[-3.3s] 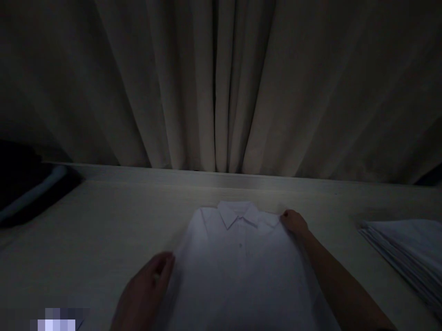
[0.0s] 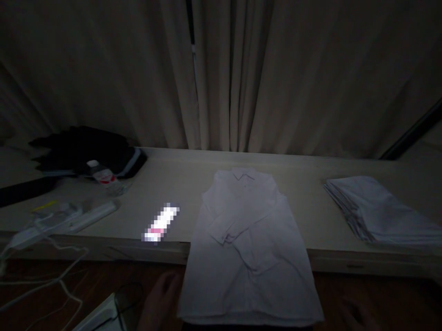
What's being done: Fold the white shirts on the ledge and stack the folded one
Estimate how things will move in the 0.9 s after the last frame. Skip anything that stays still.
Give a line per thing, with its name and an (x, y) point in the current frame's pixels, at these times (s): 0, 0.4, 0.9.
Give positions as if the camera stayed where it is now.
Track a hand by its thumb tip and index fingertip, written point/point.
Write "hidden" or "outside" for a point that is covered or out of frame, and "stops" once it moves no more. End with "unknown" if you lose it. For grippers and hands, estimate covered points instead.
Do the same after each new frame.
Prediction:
white collared shirt: (247, 239) (247, 235) (245, 223)
left hand: (179, 275)/(178, 274) (211, 228)/(207, 227) (213, 219)/(211, 224)
right hand: (330, 293)/(330, 291) (272, 247)/(271, 248) (276, 225)/(277, 228)

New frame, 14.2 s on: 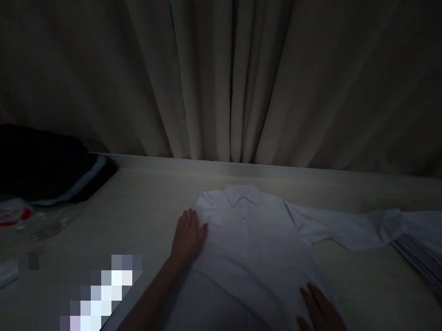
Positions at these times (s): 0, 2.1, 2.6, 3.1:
white collared shirt: (250, 267) (253, 282) (252, 283) (249, 277)
left hand: (207, 224)/(197, 212) (183, 228)/(181, 234) (182, 229)/(179, 235) (172, 237)/(176, 233)

